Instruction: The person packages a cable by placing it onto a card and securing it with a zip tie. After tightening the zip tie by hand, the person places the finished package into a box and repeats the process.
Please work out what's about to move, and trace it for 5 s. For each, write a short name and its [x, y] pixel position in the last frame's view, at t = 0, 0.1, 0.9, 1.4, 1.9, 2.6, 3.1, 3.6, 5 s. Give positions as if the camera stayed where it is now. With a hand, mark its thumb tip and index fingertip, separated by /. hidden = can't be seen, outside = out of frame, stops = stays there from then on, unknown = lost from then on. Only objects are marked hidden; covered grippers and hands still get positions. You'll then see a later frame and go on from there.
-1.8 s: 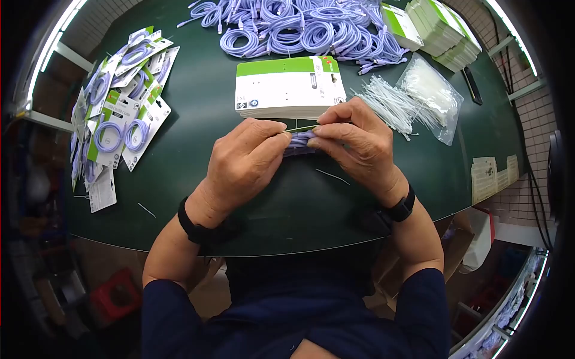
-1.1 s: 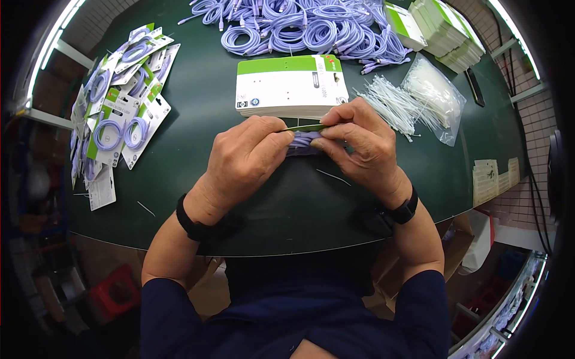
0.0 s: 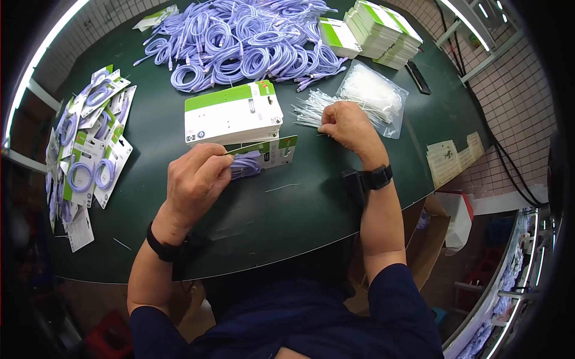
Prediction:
green and white card with coiled purple cable: [253, 159] [254, 160] [271, 175] [275, 182] [273, 180] [278, 187] [277, 190] [278, 189] [273, 191]
white zip tie: hidden hidden [317, 96] [288, 122] [286, 118] [268, 146] [266, 148] [265, 149] [268, 202]
left hand: [225, 164]/[226, 160] [226, 165]/[228, 161] [241, 179]/[244, 174] [245, 184]/[248, 178] [246, 184]/[248, 177] [252, 188]/[254, 186] [251, 188]/[252, 189] [250, 188]/[252, 189] [252, 193]/[253, 192]
right hand: [324, 129]/[328, 126] [323, 128]/[328, 125] [318, 100]/[320, 102] [287, 117]/[287, 118] [283, 128]/[275, 120] [265, 138]/[267, 141] [261, 144]/[264, 147] [260, 148]/[264, 149] [261, 173]/[255, 173]

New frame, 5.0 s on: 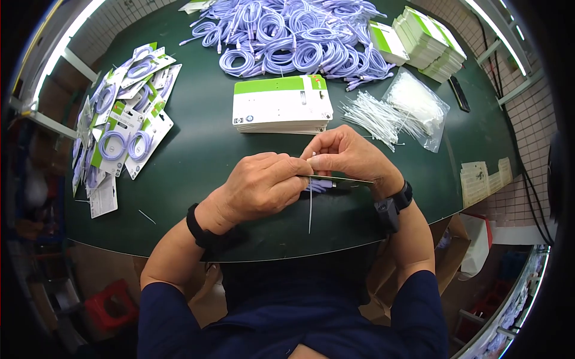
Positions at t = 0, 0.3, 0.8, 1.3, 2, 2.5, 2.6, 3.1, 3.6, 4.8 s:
green and white card with coiled purple cable: [319, 184] [317, 186] [300, 181] [291, 171] [291, 176] [293, 176] [290, 176] [292, 179] [294, 181] [285, 179]
white zip tie: [311, 195] [316, 188] [293, 138] [287, 127] [285, 137] [286, 135] [285, 137] [290, 133] [289, 135] [283, 165]
left hand: [298, 183]/[300, 182] [293, 180]/[296, 178] [280, 170]/[284, 161] [274, 155]/[275, 145] [278, 160]/[278, 152] [279, 160]/[281, 153] [278, 159]/[280, 153] [279, 164]/[280, 157] [282, 168]/[283, 161] [272, 160]/[288, 147]
right hand: [309, 165]/[301, 164] [305, 163]/[294, 157] [334, 115]/[325, 110] [289, 140]/[286, 131] [285, 140]/[290, 136] [287, 134]/[295, 133] [287, 134]/[294, 132] [285, 137]/[296, 134] [286, 133]/[293, 130] [291, 168]/[277, 160]

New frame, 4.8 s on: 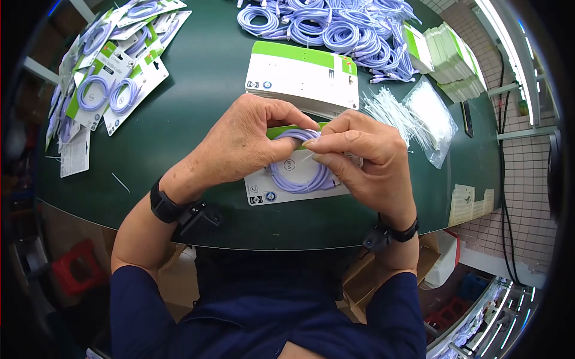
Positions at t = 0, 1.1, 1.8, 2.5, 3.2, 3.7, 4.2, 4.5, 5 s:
green and white card with coiled purple cable: [303, 168] [293, 162] [291, 162] [332, 163] [330, 184] [327, 177] [333, 174] [329, 144] [346, 7]
white zip tie: [310, 153] [304, 144] [292, 140] [300, 155] hidden hidden [327, 133] hidden hidden
left hand: [292, 142]/[313, 130] [282, 139]/[306, 124] [280, 139]/[302, 124] [288, 148]/[325, 138] [290, 161]/[333, 151] [305, 173]/[328, 159] [309, 168]/[328, 156] [302, 135]/[322, 122] [298, 20]/outside
right hand: [317, 158]/[306, 146] [306, 155]/[309, 157] [307, 152]/[303, 151] [321, 160]/[318, 136] [332, 134]/[334, 130] [336, 129]/[336, 128] [344, 125]/[346, 126] [388, 92]/[386, 87] [230, 203]/[217, 159]

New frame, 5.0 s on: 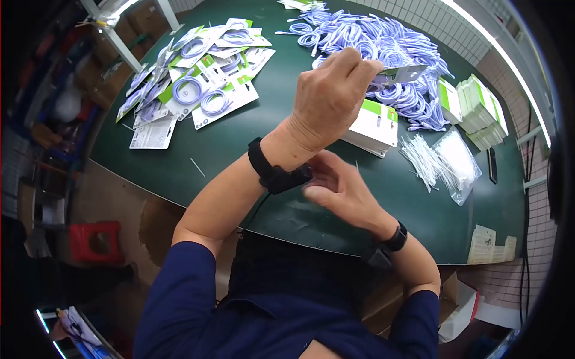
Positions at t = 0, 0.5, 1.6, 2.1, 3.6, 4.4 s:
green and white card with coiled purple cable: [386, 75] [414, 124] [402, 112] [409, 137] [373, 150] [374, 155]
left hand: [362, 80]/[377, 68] [387, 123]/[406, 117] [380, 108]/[392, 102] [388, 129]/[405, 121] [355, 143]/[365, 125] [365, 153]/[378, 134]
right hand: [308, 182]/[302, 155] [295, 187]/[292, 172] [301, 201]/[298, 175] [310, 200]/[303, 169] [384, 157]/[392, 141] [374, 164]/[380, 142]

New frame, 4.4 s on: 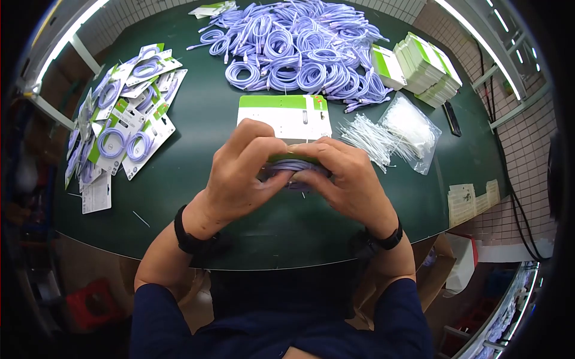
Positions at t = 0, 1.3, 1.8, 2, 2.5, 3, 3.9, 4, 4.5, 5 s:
green and white card with coiled purple cable: [295, 169] [296, 153] [284, 159] [289, 159] [291, 157] [277, 151] [283, 140] [283, 139] [272, 130] [272, 129]
white zip tie: hidden hidden hidden hidden hidden [296, 128] [301, 107] [302, 106] [293, 100] [284, 101]
white zip tie: hidden hidden hidden hidden hidden [364, 130] [343, 142] [341, 142] [344, 133] [334, 127]
left hand: [285, 169]/[291, 146] [283, 149]/[266, 108] [279, 151]/[271, 133] [284, 157]/[276, 139] [280, 162]/[277, 140] [274, 166]/[265, 148] [285, 162]/[281, 151] [285, 162]/[280, 152] [279, 158]/[272, 146] [277, 156]/[274, 146]
right hand: [300, 177]/[299, 150] [313, 142]/[311, 135] [299, 158]/[301, 144] [325, 145]/[325, 137] [361, 145]/[363, 144] [365, 131]/[366, 129] [344, 123]/[342, 117] [341, 125]/[337, 118] [333, 133]/[327, 123] [332, 130]/[330, 126]

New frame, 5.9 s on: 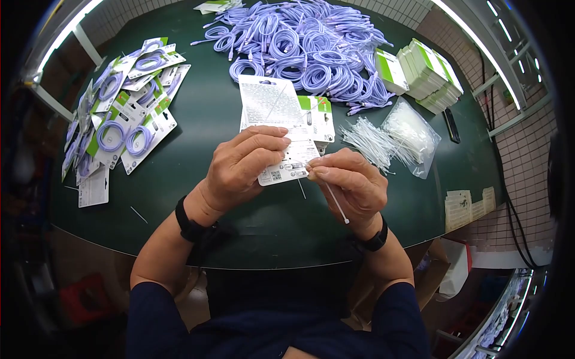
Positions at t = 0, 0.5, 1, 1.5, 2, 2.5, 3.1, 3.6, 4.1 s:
green and white card with coiled purple cable: [280, 127] [279, 128] [279, 130] [288, 167] [298, 178] [290, 177] [295, 164] [287, 154] [287, 159]
white zip tie: [274, 103] [279, 105] [279, 107] [286, 133] hidden hidden hidden hidden hidden
white zip tie: [327, 187] [322, 181] [328, 174] [337, 189] [326, 125] [283, 171] [302, 160] [290, 167] [294, 181]
left hand: [290, 166]/[276, 158] [289, 166]/[277, 160] [289, 166]/[277, 161] [294, 195]/[297, 190] [295, 161]/[299, 157] [280, 139]/[288, 134] [290, 152]/[295, 135] [277, 139]/[282, 121] [281, 141]/[284, 121]
right hand: [308, 176]/[318, 170] [307, 172]/[313, 166] [308, 166]/[316, 159] [314, 195]/[315, 186] [339, 155]/[341, 136] [295, 175]/[286, 172] [299, 170]/[309, 168] [285, 202]/[299, 200] [287, 187]/[293, 186]

